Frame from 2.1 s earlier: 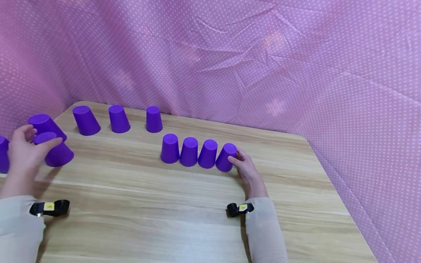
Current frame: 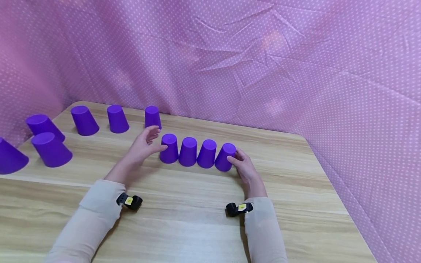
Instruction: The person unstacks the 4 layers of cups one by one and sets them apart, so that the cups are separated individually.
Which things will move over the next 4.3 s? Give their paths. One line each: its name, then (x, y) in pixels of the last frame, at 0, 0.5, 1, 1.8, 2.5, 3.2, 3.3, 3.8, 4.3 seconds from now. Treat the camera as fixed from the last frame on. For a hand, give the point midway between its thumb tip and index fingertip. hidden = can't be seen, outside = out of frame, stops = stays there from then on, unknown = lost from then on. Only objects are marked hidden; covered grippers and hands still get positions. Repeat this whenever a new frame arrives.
purple plastic cup: (169, 148) (169, 148) (169, 148) (149, 144) (120, 139) (103, 136) (103, 135) (100, 136) (99, 135)
left hand: (159, 136) (168, 140) (168, 141) (147, 135) (117, 129) (97, 126) (96, 126) (95, 126) (93, 127)

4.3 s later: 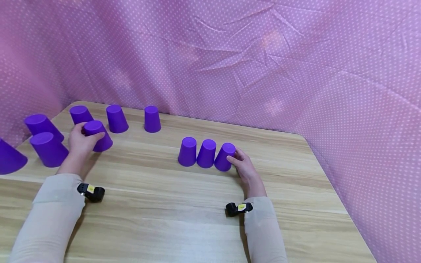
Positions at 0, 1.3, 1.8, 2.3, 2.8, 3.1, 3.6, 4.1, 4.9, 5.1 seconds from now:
purple plastic cup: (187, 152) (187, 152) (187, 152) (187, 152) (187, 152) (187, 152) (187, 150) (189, 155) (179, 145) (176, 135)
left hand: (92, 127) (82, 116) (93, 111) (132, 120) (161, 130) (176, 136) (186, 142) (189, 148) (178, 138) (174, 128)

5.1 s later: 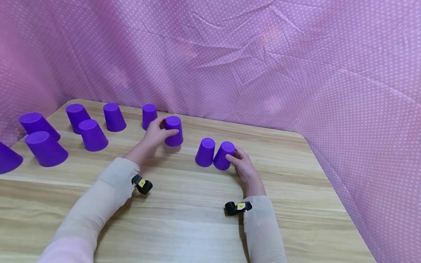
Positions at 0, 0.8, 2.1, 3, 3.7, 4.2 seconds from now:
purple plastic cup: (174, 131) (175, 113) (178, 120) stops
left hand: (171, 125) (172, 106) (177, 113) stops

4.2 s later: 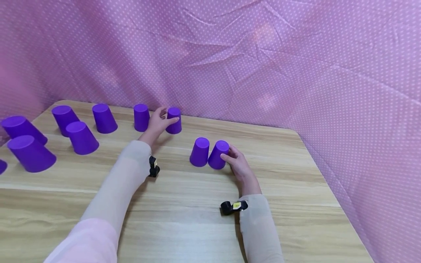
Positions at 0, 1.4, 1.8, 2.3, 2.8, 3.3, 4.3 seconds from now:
purple plastic cup: (200, 152) (200, 152) (200, 152) (199, 151) (195, 151) (179, 146) (137, 135)
left hand: (169, 113) (180, 134) (194, 141) (199, 144) (195, 143) (178, 138) (132, 126)

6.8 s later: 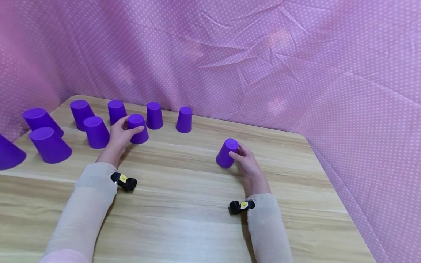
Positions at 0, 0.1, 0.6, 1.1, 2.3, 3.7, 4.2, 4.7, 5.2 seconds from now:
purple plastic cup: (228, 153) (225, 151) (214, 141) (199, 135) (169, 130) (170, 133) stops
right hand: (228, 147) (226, 145) (215, 135) (200, 128) (168, 123) (169, 126) (169, 127) (169, 127) (171, 120)

